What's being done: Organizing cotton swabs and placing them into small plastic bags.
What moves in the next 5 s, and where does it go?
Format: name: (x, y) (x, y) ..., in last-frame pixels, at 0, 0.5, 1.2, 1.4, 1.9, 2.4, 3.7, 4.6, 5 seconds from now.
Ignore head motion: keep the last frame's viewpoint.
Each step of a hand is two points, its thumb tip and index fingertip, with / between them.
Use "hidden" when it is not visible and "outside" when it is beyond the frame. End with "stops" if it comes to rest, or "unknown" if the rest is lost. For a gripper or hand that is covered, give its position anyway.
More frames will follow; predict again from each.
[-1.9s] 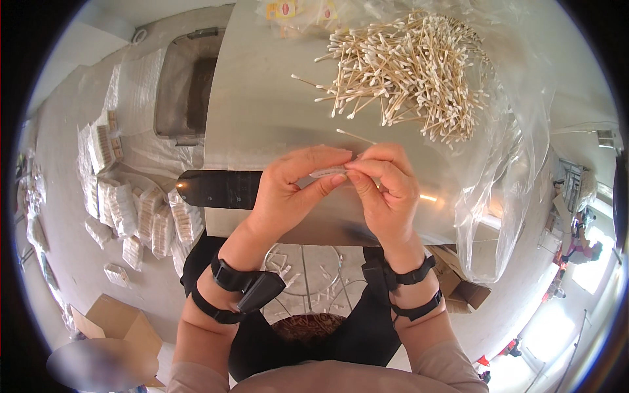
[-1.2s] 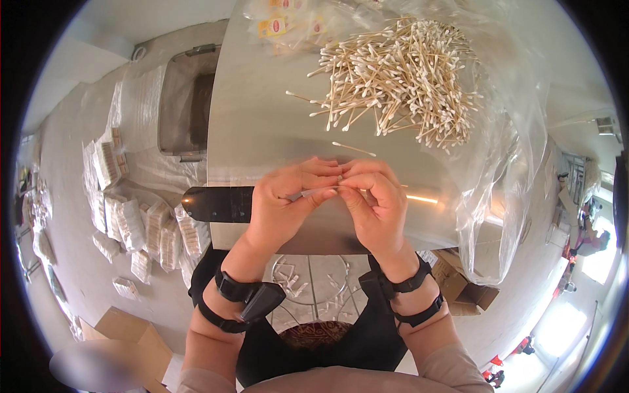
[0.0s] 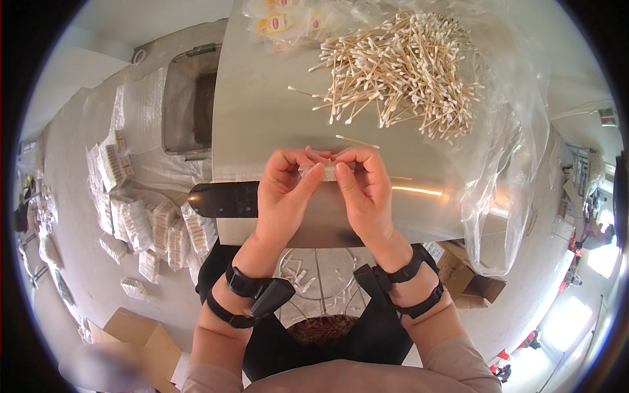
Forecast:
small clear zip bag of cotton swabs: (325, 172) (323, 172) (319, 173) (325, 169) (336, 174) (357, 194) (358, 160) (337, 158) (332, 159)
left hand: (320, 169)/(309, 163) (312, 165)/(310, 165) (324, 171)/(317, 162) (319, 171)/(313, 160) (333, 185)/(330, 168) (351, 212)/(350, 198) (332, 168)/(334, 157) (343, 167)/(341, 146) (334, 163)/(326, 145)
right hand: (338, 166)/(341, 162) (336, 167)/(338, 163) (332, 167)/(332, 166) (336, 166)/(334, 164) (355, 167)/(355, 164) (360, 166)/(363, 166) (396, 148)/(392, 151) (383, 148)/(373, 150) (373, 146)/(369, 148)

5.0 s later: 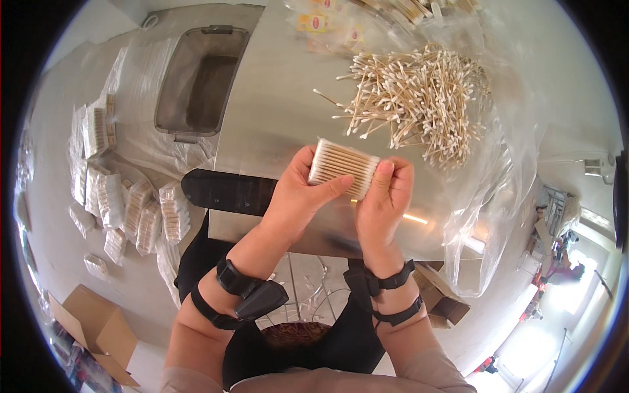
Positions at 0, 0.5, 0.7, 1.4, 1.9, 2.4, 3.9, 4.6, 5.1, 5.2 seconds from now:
small clear zip bag of cotton swabs: (344, 169) (340, 188) (348, 199) (342, 177) (340, 185) (341, 190) (350, 183) (348, 164) (342, 165) (346, 168)
left hand: (348, 173)/(339, 153) (347, 189)/(340, 168) (351, 203)/(350, 182) (341, 179)/(337, 156) (342, 183)/(339, 164) (344, 186)/(338, 161) (347, 197)/(338, 158) (335, 168)/(321, 141) (338, 174)/(318, 145) (340, 180)/(324, 149)
right hand: (385, 164)/(379, 164) (364, 165)/(364, 168) (359, 170)/(359, 172) (360, 184)/(373, 169) (357, 185)/(363, 178) (359, 186)/(363, 180) (367, 182)/(381, 162) (375, 171)/(376, 171) (343, 183)/(346, 175) (341, 181)/(346, 172)

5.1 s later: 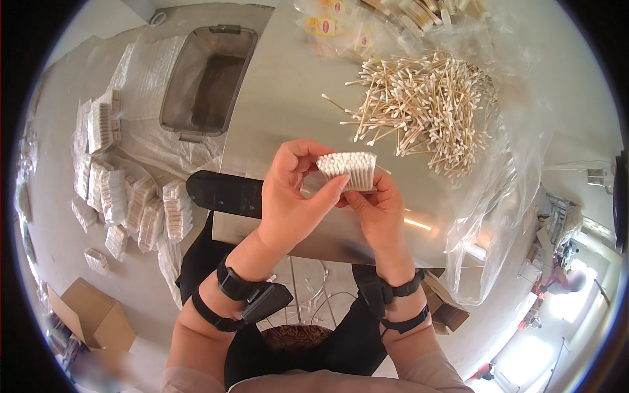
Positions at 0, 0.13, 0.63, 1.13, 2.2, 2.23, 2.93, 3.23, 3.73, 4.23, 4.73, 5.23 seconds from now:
small clear zip bag of cotton swabs: (348, 171) (352, 174) (354, 176) (344, 171) (349, 168) (350, 168) (342, 174) (342, 175) (340, 174) (340, 180) stops
left hand: (345, 180)/(325, 150) (346, 186)/(331, 155) (344, 186)/(325, 153) (333, 165)/(313, 133) (343, 178)/(336, 148) (343, 178)/(337, 148) (338, 179)/(335, 154) (337, 181)/(333, 152) (333, 194)/(334, 143) (332, 203)/(339, 148) (333, 204)/(340, 154) (331, 203)/(339, 154)
right hand: (348, 189)/(351, 181) (347, 187)/(352, 178) (346, 188)/(352, 180) (346, 193)/(348, 187) (352, 193)/(359, 178) (352, 194)/(360, 176) (342, 202)/(352, 169) (341, 200)/(353, 173) (343, 200)/(353, 172) (344, 204)/(352, 173) stops

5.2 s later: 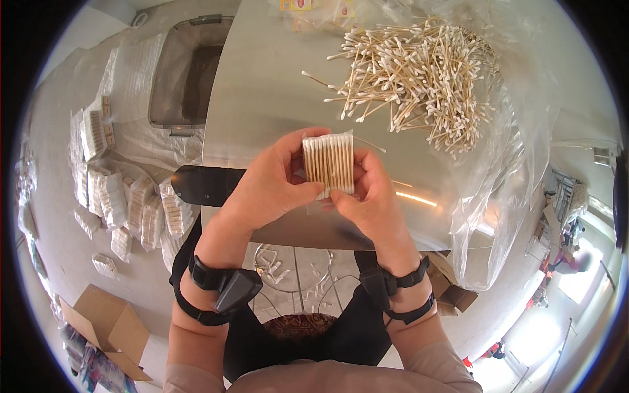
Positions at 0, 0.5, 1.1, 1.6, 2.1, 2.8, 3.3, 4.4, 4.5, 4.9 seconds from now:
small clear zip bag of cotton swabs: (329, 166) (330, 165) (329, 165) (327, 166) (327, 166) (326, 168) (330, 172) (346, 161) (348, 163) (354, 166)
left hand: (320, 189)/(326, 135) (323, 186)/(329, 137) (324, 183)/(325, 137) (315, 193)/(325, 136) (321, 191)/(327, 140) (321, 192)/(326, 141) (322, 193)/(330, 148) (320, 158)/(318, 138) (321, 161)/(318, 139) (330, 167)/(329, 143)
right hand: (331, 191)/(337, 160) (332, 190)/(336, 158) (332, 190)/(326, 158) (331, 192)/(326, 158) (327, 193)/(329, 156) (328, 194)/(328, 157) (335, 184)/(333, 157) (360, 162)/(360, 143) (360, 164)/(361, 145) (365, 168)/(368, 151)

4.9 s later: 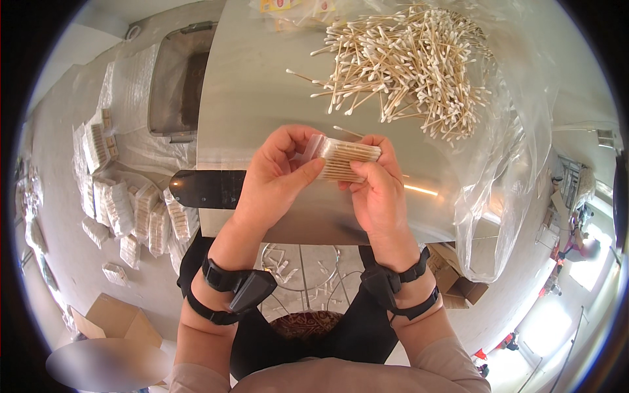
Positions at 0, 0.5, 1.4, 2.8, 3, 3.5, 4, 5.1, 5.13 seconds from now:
small clear zip bag of cotton swabs: (346, 160) (348, 160) (346, 160) (332, 161) (331, 165) (334, 173) (335, 172) (341, 163) (342, 163)
left hand: (321, 162)/(319, 139) (323, 162)/(321, 141) (327, 163)/(320, 137) (292, 132)/(299, 141) (295, 134)/(295, 153) (301, 138)/(298, 159) (304, 139)/(302, 161) stops
right hand: (358, 161)/(360, 144) (353, 161)/(361, 145) (356, 159)/(360, 145) (379, 141)/(355, 143) (376, 142)/(352, 145) (378, 144)/(355, 152) (380, 143)/(360, 152) (386, 140)/(364, 149) (387, 141)/(366, 149)

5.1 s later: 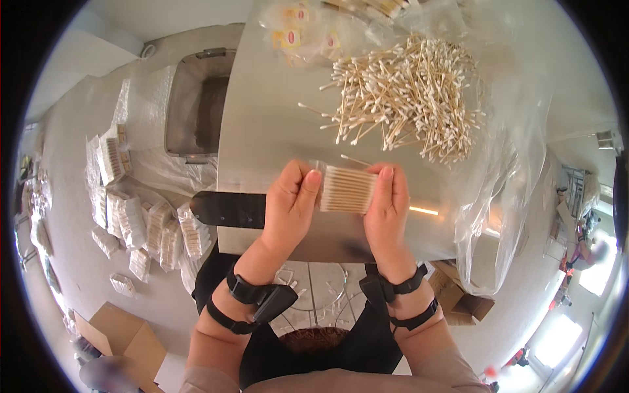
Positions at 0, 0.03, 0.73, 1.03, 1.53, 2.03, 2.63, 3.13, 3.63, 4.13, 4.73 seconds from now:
small clear zip bag of cotton swabs: (346, 190) (347, 190) (333, 225) (328, 218) (328, 207) (331, 199) (344, 198) (340, 206) (349, 186) (352, 179) (324, 171)
left hand: (316, 171)/(312, 188) (315, 171)/(313, 189) (336, 203)/(326, 209) (324, 193)/(316, 196) (321, 194)/(315, 188) (317, 188)/(308, 187) (336, 196)/(330, 174) (341, 213)/(340, 188) (341, 194)/(336, 169) (353, 198)/(352, 161) (310, 161)/(328, 137)
right hand: (386, 168)/(367, 176) (387, 169)/(369, 176) (337, 197)/(337, 199) (331, 197)/(335, 195) (334, 192)/(338, 191) (344, 186)/(347, 187) (342, 191)/(349, 190) (355, 182)/(359, 186) (381, 161)/(375, 170) (391, 159)/(378, 167) (367, 169)/(348, 178)

